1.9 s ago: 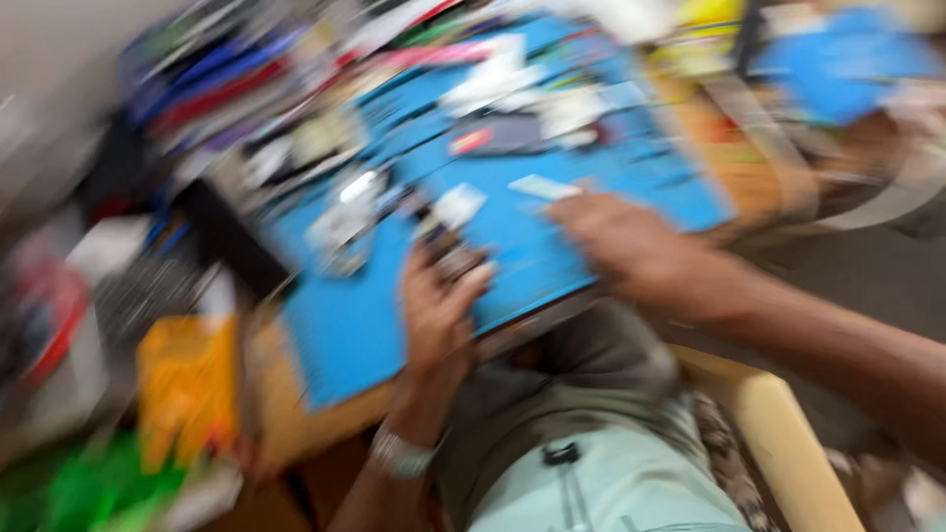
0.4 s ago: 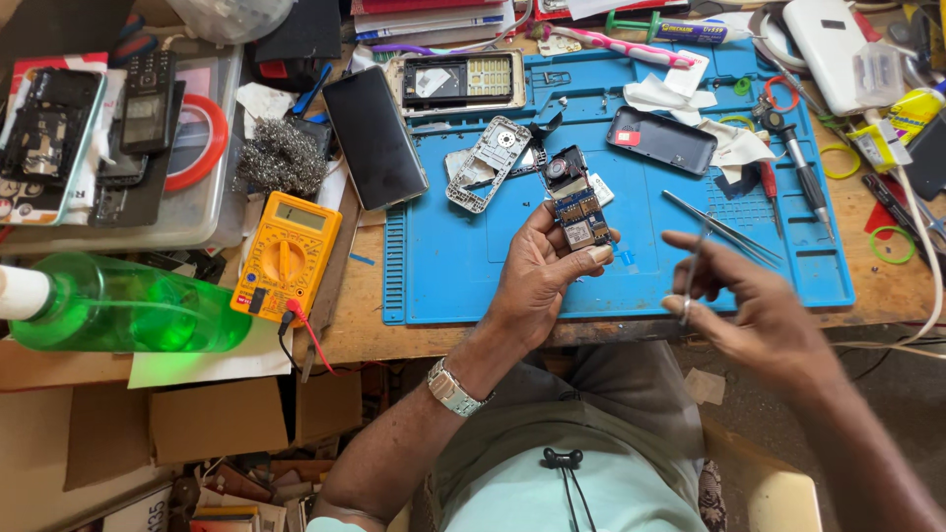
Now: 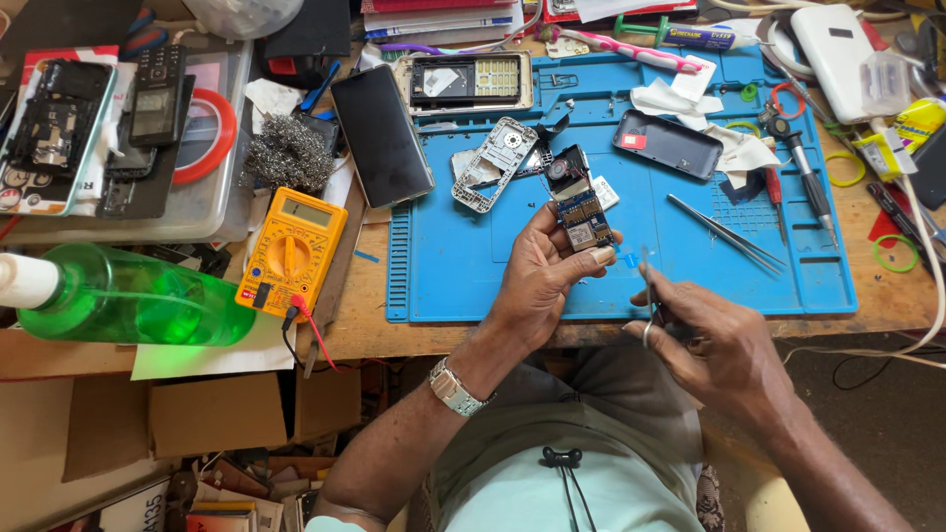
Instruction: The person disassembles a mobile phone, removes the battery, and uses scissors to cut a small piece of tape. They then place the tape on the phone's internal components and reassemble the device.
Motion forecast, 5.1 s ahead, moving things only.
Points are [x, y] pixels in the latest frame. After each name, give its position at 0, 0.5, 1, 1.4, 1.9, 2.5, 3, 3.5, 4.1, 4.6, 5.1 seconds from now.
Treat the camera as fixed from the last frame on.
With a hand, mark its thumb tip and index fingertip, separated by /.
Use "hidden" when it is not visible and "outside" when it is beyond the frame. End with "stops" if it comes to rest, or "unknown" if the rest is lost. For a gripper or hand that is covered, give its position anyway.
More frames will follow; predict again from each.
phone circuit board with screen: [579, 201] [579, 200] [581, 202] [582, 203] [582, 205] [583, 204] [583, 207] [566, 210] [576, 229] [485, 241] [486, 225]
small steel scissors: [650, 300] [651, 294] [641, 295] [637, 294] [634, 293] [638, 293] [658, 305] [703, 254] [704, 263] stops
left hand: [603, 253]/[592, 205] [603, 250]/[597, 209] [603, 252]/[599, 211] [604, 254]/[602, 214] [604, 257]/[602, 212] [605, 258]/[602, 213] [603, 257]/[601, 219] [591, 251]/[585, 222] [571, 280]/[567, 235] [529, 230]/[529, 215] [525, 229]/[522, 211]
right hand: [642, 330]/[641, 265] [639, 327]/[644, 265] [634, 338]/[636, 272] [632, 336]/[629, 271] [635, 334]/[628, 270] [635, 332]/[632, 282] [649, 330]/[649, 283] [684, 283]/[692, 249] [628, 278]/[618, 266] [942, 495]/[918, 447] outside

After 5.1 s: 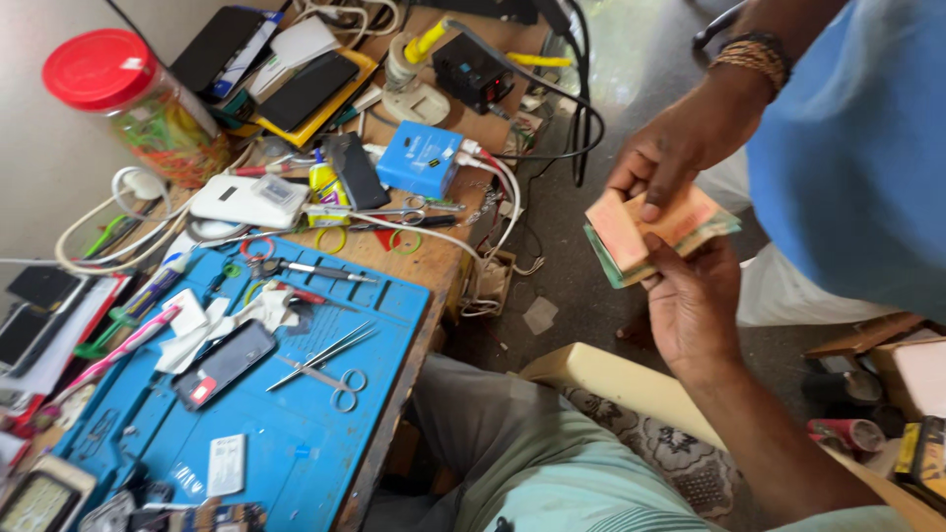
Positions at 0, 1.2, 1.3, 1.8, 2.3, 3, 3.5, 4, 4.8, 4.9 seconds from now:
phone circuit board with screen: [200, 519] [198, 485] [198, 478] [212, 449] [176, 367] [129, 491] [192, 436] [220, 417] [247, 434] [247, 435]
folded banknotes: [658, 232] hidden hidden hidden hidden [117, 244] hidden hidden hidden hidden
silver phone inner frame: [106, 516] [106, 516] [106, 516] [106, 516] [68, 531] [224, 508] [224, 508] [222, 506] stops
left hand: [232, 473]/[219, 461] outside/[192, 473] outside/[193, 470] outside/[195, 494] outside [204, 505]/[161, 513] [136, 482]/[127, 474] [270, 518]/[218, 507] [264, 525]/[226, 511] [263, 528]/[223, 514]
right hand: [668, 240]/[684, 204] [155, 358]/[108, 323] [197, 421]/[144, 389] [234, 469]/[188, 432] [198, 392]/[148, 353] [112, 517]/[113, 459] [176, 434]/[178, 442] [214, 402]/[200, 399] [247, 422]/[235, 410] [250, 421]/[239, 410]

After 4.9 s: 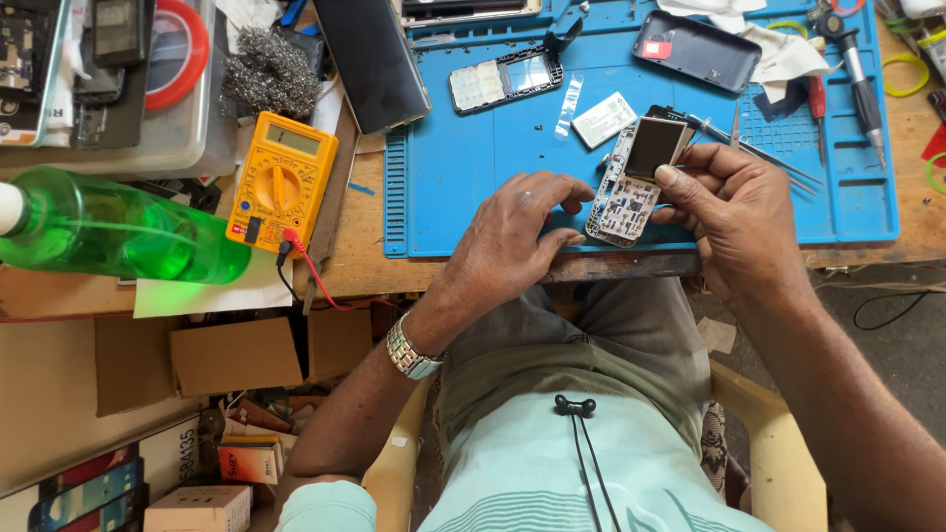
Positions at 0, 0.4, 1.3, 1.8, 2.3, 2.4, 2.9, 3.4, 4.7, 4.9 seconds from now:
phone circuit board with screen: [641, 176] [643, 181] [634, 183] [630, 191] [633, 170] [634, 166] [628, 165] [622, 161] [560, 188] [563, 187]
silver phone inner frame: [610, 197] [613, 194] [615, 188] [629, 191] [635, 170] [636, 165] [631, 164] [626, 159] [559, 159] [562, 157]
left hand: [577, 237]/[585, 198] [581, 243]/[590, 201] [589, 242]/[592, 204] [592, 241]/[593, 211] [601, 208]/[602, 165] [604, 203]/[607, 166] [607, 197]/[612, 184] [603, 188]/[609, 180] [512, 128]/[610, 143] [517, 128]/[613, 142]
right hand: [667, 174]/[662, 154] [662, 178]/[659, 162] [647, 195]/[650, 166] [637, 214]/[670, 141] [634, 224]/[686, 141] [636, 218]/[689, 138] [629, 204]/[627, 171] [629, 208]/[626, 168] [689, 205]/[703, 181] [680, 211]/[692, 185]

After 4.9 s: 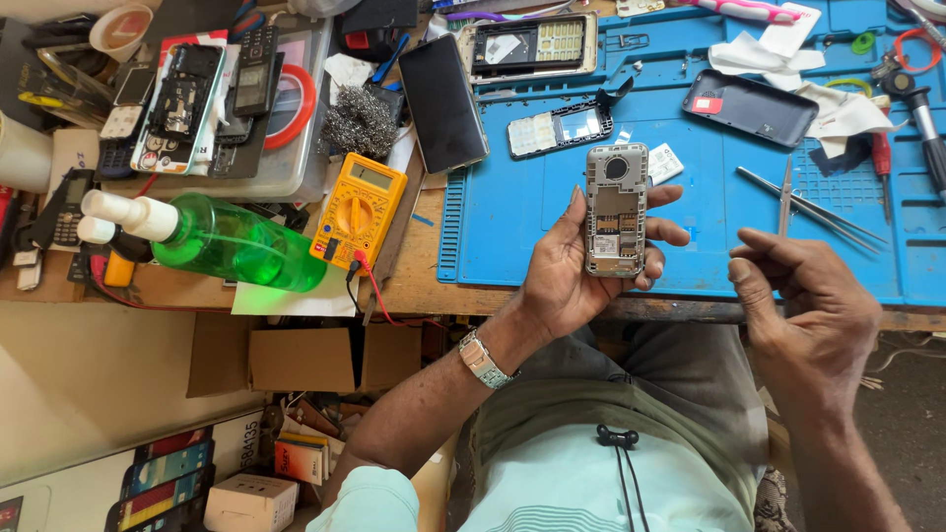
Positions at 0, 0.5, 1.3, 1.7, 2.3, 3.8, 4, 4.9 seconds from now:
phone circuit board with screen: [615, 236] [611, 229] [646, 205] [648, 205] [646, 211] [644, 215] [645, 218] [641, 206]
silver phone inner frame: [615, 210] [612, 203] [648, 205] [649, 205] [651, 213] [651, 217] [650, 220] [647, 208]
left hand: [572, 182]/[665, 197] [568, 185]/[659, 191] [648, 239]/[632, 180] [651, 241]/[635, 181] [637, 225]/[650, 196] [644, 230]/[665, 200] [645, 231]/[661, 199] [643, 221]/[660, 190]
right hand: [732, 264]/[746, 241] [737, 247]/[752, 218] [671, 274]/[676, 236] [681, 271]/[686, 233] [657, 265]/[667, 214] [711, 243]/[712, 217] [787, 246]/[791, 220] [811, 236]/[825, 207]

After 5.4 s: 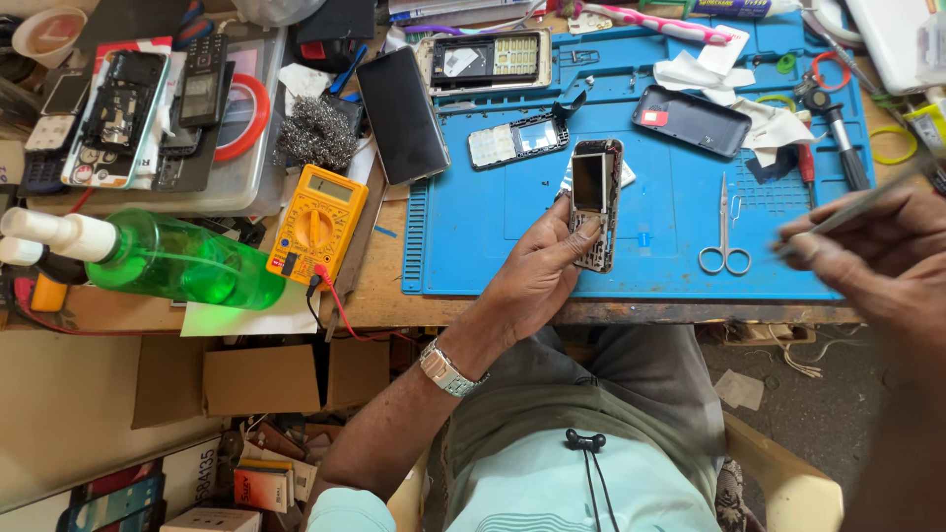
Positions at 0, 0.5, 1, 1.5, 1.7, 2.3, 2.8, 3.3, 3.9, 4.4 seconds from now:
phone circuit board with screen: [593, 204] [596, 205] [601, 206] [604, 206] [606, 207] [605, 206] [602, 204] [617, 201] [604, 200] [590, 198]
silver phone inner frame: [597, 205] [601, 206] [606, 208] [609, 208] [610, 208] [609, 207] [606, 206] [619, 201] [605, 200] [592, 198]
long metal tweezers: [854, 211] [724, 212] [712, 199] [724, 209] [719, 206] [714, 201] [656, 237] [672, 226] [651, 226] [681, 229]
left hand: [592, 217]/[611, 192] [594, 216]/[614, 191] [598, 221]/[615, 191] [598, 223]/[616, 188] [600, 224]/[616, 189] [601, 224]/[617, 189] [606, 230]/[613, 198] [601, 240]/[610, 206] [597, 238]/[602, 211] [591, 232]/[598, 217]
right hand: [799, 241]/[813, 220] [670, 232]/[690, 206] [667, 227]/[680, 198] [671, 230]/[694, 205] [665, 232]/[689, 203] [686, 218]/[699, 194] [626, 259]/[623, 236] [623, 251]/[621, 232] [615, 248]/[614, 220] [642, 236]/[644, 214]

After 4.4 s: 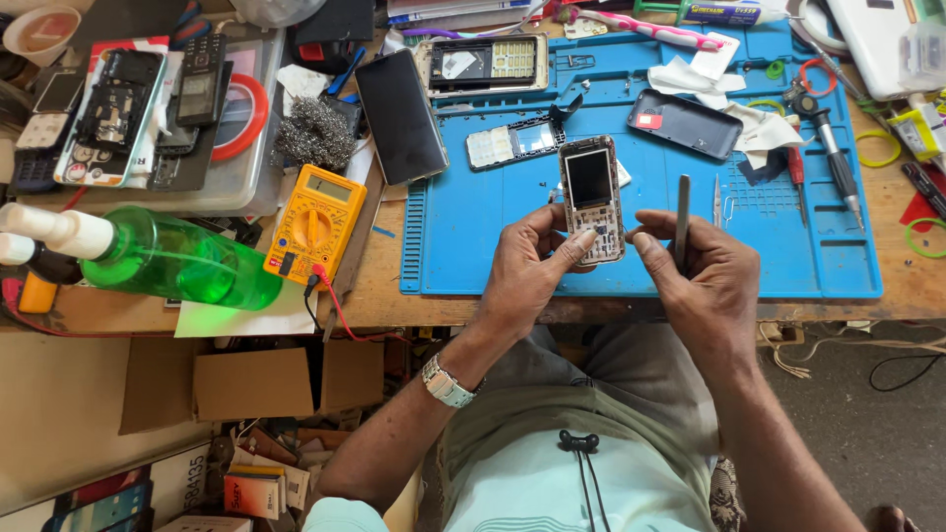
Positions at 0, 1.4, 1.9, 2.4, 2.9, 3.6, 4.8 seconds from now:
long metal tweezers: [681, 232] [692, 247] [696, 237] [708, 210] [700, 228] [687, 262] [742, 222]
left hand: [592, 234]/[598, 220] [591, 235]/[584, 206] [590, 236]/[584, 209] [591, 237]/[586, 207] [590, 237]/[584, 211] [583, 235]/[580, 208] [588, 237]/[586, 204]
right hand: [642, 239]/[643, 218] [634, 238]/[644, 233] [636, 231]/[646, 228] [644, 220]/[649, 214] [634, 228]/[640, 223] [635, 248]/[641, 246] [662, 229]/[685, 201]

